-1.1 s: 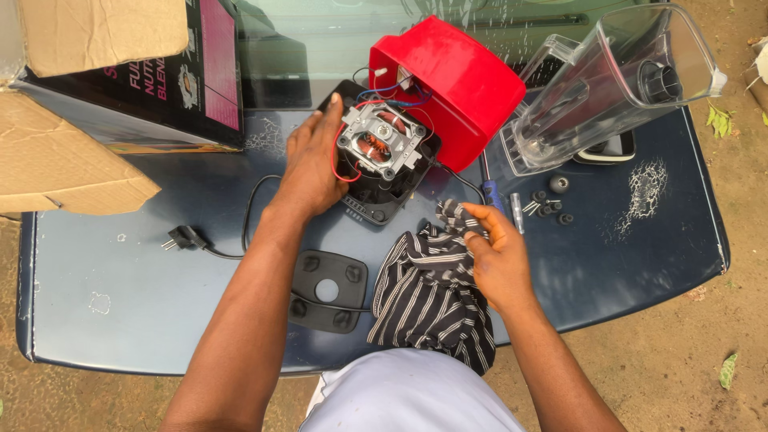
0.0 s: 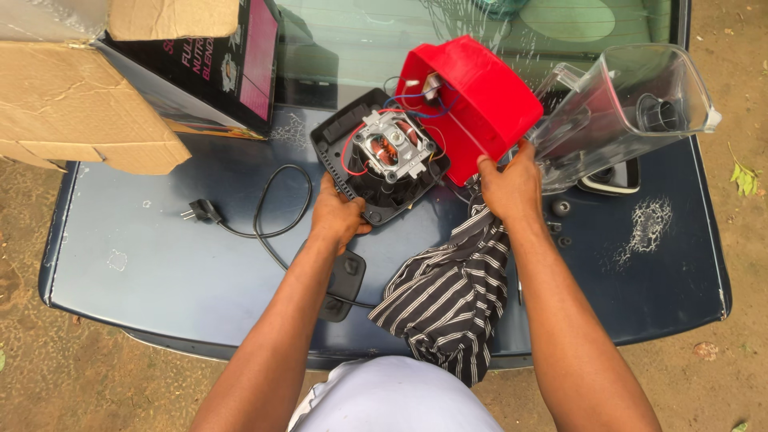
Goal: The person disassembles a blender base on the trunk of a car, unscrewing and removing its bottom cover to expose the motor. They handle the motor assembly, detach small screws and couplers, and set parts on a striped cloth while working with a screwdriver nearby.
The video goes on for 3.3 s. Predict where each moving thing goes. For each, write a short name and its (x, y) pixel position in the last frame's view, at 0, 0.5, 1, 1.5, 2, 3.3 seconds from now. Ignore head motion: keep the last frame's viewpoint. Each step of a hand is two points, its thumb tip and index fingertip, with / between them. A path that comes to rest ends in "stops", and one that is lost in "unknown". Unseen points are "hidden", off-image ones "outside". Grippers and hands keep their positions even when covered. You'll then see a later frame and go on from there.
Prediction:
black blender base with exposed motor: (384, 154) (381, 167) (381, 170) (379, 162) stops
red blender housing: (472, 102) (483, 100) (440, 89) (434, 86) stops
black and white striped cloth: (446, 298) (445, 303) (441, 303) (439, 297) (428, 312) (450, 306)
left hand: (363, 204)/(336, 167) (333, 200)/(329, 159) (330, 179)/(333, 153) (326, 180)/(313, 176) (373, 241)/(370, 226) (351, 256)/(347, 239)
right hand: (480, 158)/(524, 141) (500, 163)/(554, 132) (473, 140)/(494, 116) (486, 191)/(493, 168) (433, 252)/(441, 248) (563, 230)/(570, 234)

